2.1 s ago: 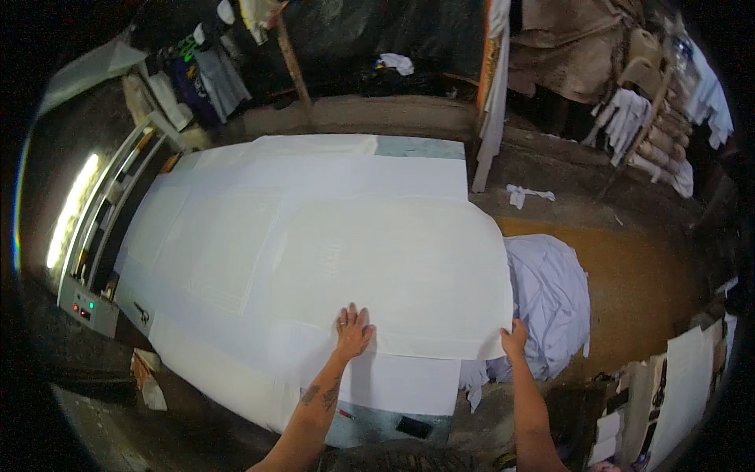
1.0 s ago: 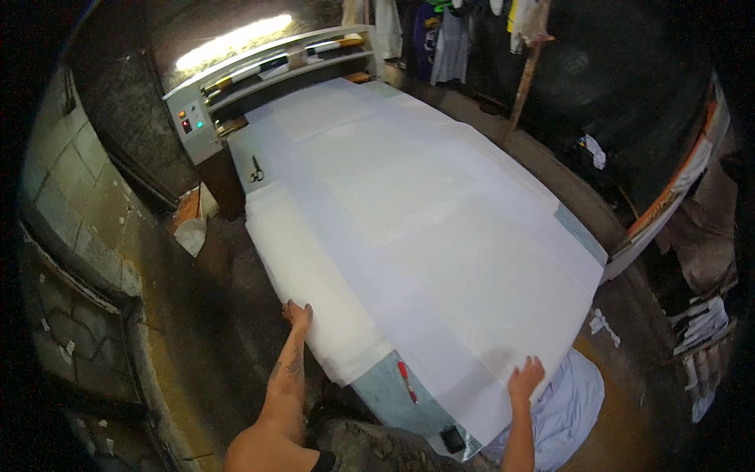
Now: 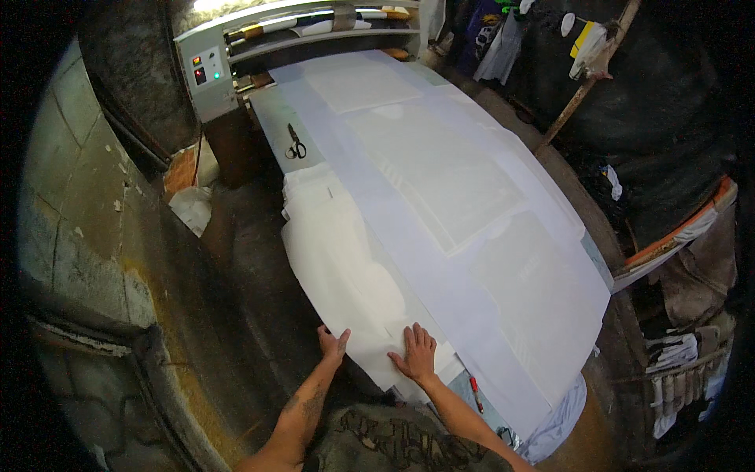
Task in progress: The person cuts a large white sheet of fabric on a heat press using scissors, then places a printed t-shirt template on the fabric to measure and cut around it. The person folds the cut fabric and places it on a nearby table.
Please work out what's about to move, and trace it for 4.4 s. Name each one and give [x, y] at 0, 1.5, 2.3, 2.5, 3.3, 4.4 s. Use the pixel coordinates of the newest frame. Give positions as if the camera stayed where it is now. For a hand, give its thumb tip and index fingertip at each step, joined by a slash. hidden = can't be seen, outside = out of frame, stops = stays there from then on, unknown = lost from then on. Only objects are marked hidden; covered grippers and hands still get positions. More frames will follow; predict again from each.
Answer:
navy PHANTOM jersey print sheets: [348, 277] [367, 271] [321, 312] [325, 281] [427, 219] [425, 207]
left hand: [347, 332]/[327, 324] [391, 300]/[393, 297] [329, 401]/[318, 389] [322, 424]/[308, 415] [406, 303]/[392, 293] [348, 232]/[343, 206]
right hand: [393, 354]/[409, 329] [403, 327]/[408, 327] [222, 314]/[244, 302] [336, 53]/[330, 53] [453, 335]/[467, 328] [434, 343]/[448, 350]

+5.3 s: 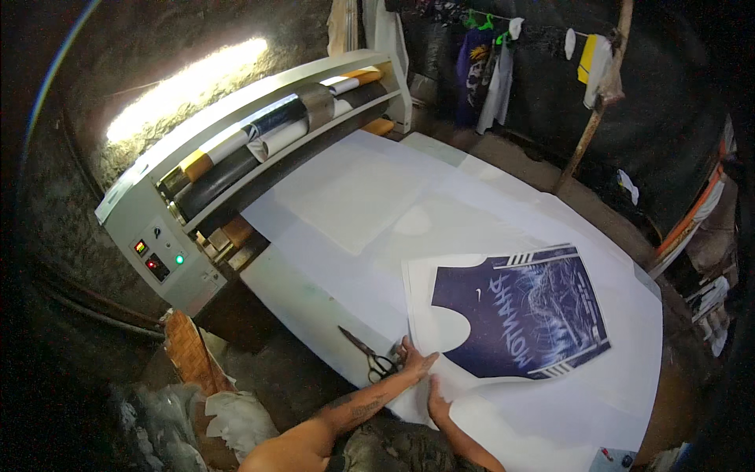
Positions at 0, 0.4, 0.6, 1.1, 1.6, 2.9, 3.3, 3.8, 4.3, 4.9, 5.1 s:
navy PHANTOM jersey print sheets: [513, 313] [506, 298] [512, 299] [510, 289] [510, 281] [522, 295] [526, 292] [520, 286] [521, 272] [525, 277] [523, 280]
large black scissors: [372, 356] [372, 356] [372, 356] [372, 356] [372, 356] [500, 379] [491, 365] [487, 332] [450, 334] [436, 337] [437, 336]
left hand: [440, 354]/[412, 330] [397, 328]/[386, 302] [396, 325]/[387, 296] [403, 296]/[399, 274] [406, 275]/[405, 254] [465, 332]/[460, 333] [474, 337]/[469, 334] [484, 342]/[478, 340] [427, 320]/[420, 321] [429, 303]/[417, 303] [428, 305]/[417, 306]
right hand: [434, 386]/[437, 383] [547, 359]/[540, 352] [540, 357]/[546, 359] [532, 348]/[539, 353] [488, 348]/[500, 352] [522, 372]/[512, 396] [512, 360]/[509, 382] [485, 326]/[498, 335] [466, 335]/[482, 341] [449, 328]/[438, 355] [442, 328]/[440, 351]

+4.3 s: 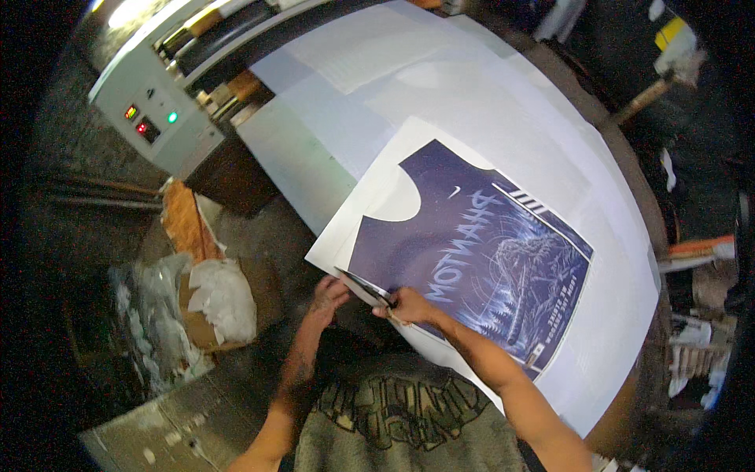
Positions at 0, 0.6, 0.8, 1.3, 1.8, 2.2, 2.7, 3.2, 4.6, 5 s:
navy PHANTOM jersey print sheets: [472, 254] [482, 254] [482, 255] [481, 261] [483, 267] [483, 267] [500, 267] [487, 286] [483, 311] [490, 307]
large black scissors: [375, 293] [344, 292] [343, 291] [363, 236] [411, 172] [432, 270] [444, 321] [435, 368] [366, 279] [414, 287]
long white paper offcut strip: hidden [342, 220] [341, 222] [347, 220] [350, 235] [204, 280] [230, 284] hidden hidden hidden
left hand: [343, 280]/[343, 274] [348, 262]/[342, 254] [347, 264]/[341, 258] [331, 287]/[332, 268] [306, 312]/[302, 296] [227, 319]/[215, 315] [327, 260]/[329, 258] [404, 220]/[404, 215] [391, 259]/[392, 254] [380, 260]/[382, 256]
right hand: [375, 312]/[398, 317] [349, 306]/[340, 324] [342, 304]/[339, 323] [363, 236]/[347, 252] [409, 165]/[390, 182] [435, 277]/[437, 293] [426, 321]/[427, 329] [421, 356]/[422, 364] [372, 281]/[353, 277] [417, 289]/[410, 301]

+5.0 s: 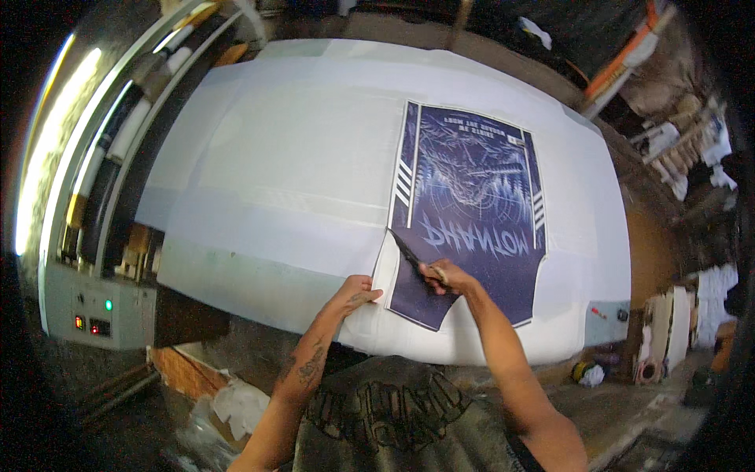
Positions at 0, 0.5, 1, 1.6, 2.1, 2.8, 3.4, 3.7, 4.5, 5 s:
navy PHANTOM jersey print sheets: [468, 212] [473, 208] [473, 208] [473, 208] [487, 217] [478, 210] [500, 225] [498, 227] [569, 221] [654, 248]
large black scissors: [418, 262] [368, 291] [285, 293] [285, 308] [291, 311] [291, 311] [291, 311] [291, 311] hidden hidden
curled off-white paper sheet: [137, 136] [137, 136] [137, 136] [110, 124] [130, 109] [138, 96] [218, 15] outside [625, 62] [711, 182]
small white paper offcut: [385, 269] [236, 412] [226, 415] hidden hidden hidden hidden hidden hidden hidden
left hand: [381, 294]/[379, 292] [258, 422]/[255, 419] [222, 438]/[223, 439] [143, 177]/[131, 169] [141, 142]/[130, 151] [155, 145]/[127, 144] [129, 182]/[93, 187] [127, 189]/[96, 194] [350, 112]/[300, 111] [641, 179]/[603, 148]
right hand: [422, 264]/[433, 280] [370, 303]/[388, 296] [298, 312]/[313, 302] [312, 315]/[322, 306] [478, 345]/[478, 346] [454, 340]/[461, 342] [452, 331]/[462, 332] [499, 322]/[508, 331] [549, 298]/[551, 300] [634, 268]/[632, 271]

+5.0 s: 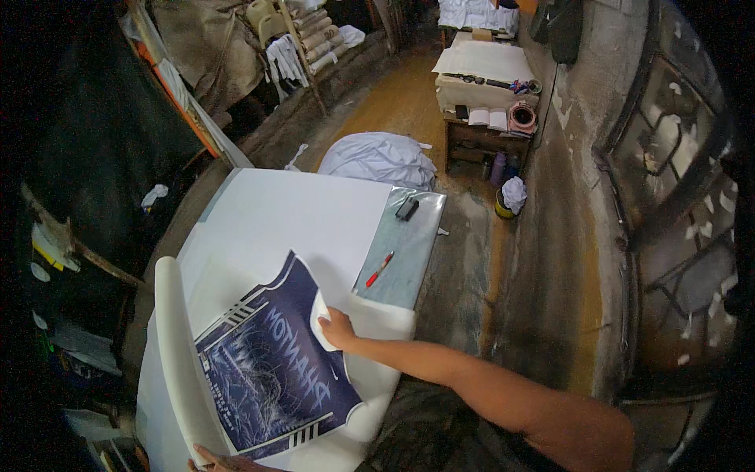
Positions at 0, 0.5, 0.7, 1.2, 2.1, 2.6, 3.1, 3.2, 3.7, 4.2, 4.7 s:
navy PHANTOM jersey print sheets: [274, 368] [297, 244] [314, 218] [326, 128] stops
curled off-white paper sheet: [183, 360] [259, 202] [283, 158] [393, 67] [455, 15] [475, 31] [483, 30] [482, 29] [467, 55] stops
left hand: [201, 454]/[189, 457] [247, 284]/[234, 306] [264, 218]/[247, 238] [374, 99]/[358, 107] [447, 62]/[436, 58] [472, 79]/[469, 74] [468, 75]/[465, 72] [467, 76]/[465, 73] [413, 99]/[410, 96] [480, 213]/[479, 223] [484, 270]/[485, 280]
right hand: [318, 317]/[325, 311] [309, 213]/[311, 216] [345, 212]/[347, 215] [401, 141]/[396, 148] [484, 61]/[486, 63] [516, 79]/[529, 78] [512, 86]/[518, 88] [510, 85]/[518, 86] [508, 90]/[515, 91] [484, 84]/[484, 82] [396, 192]/[390, 194]

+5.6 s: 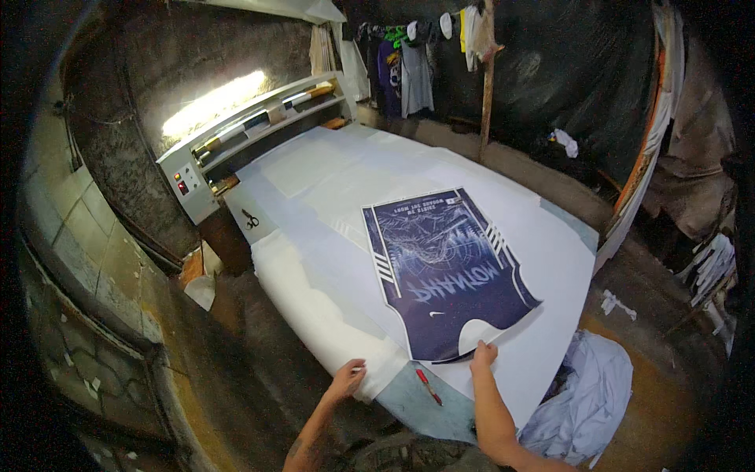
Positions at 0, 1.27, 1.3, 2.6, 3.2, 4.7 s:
navy PHANTOM jersey print sheets: [446, 271] [490, 207] [487, 210] [383, 271] [383, 269] [346, 232]
left hand: [367, 371]/[364, 363] [365, 259]/[365, 244] [365, 259]/[364, 243] [302, 320]/[309, 315] [292, 303]/[298, 302] [278, 223]/[279, 216]
right hand: [481, 341]/[484, 343] [492, 149]/[498, 158] [471, 153]/[477, 159] [322, 338]/[327, 326] [329, 345]/[330, 338] [299, 272]/[304, 271]

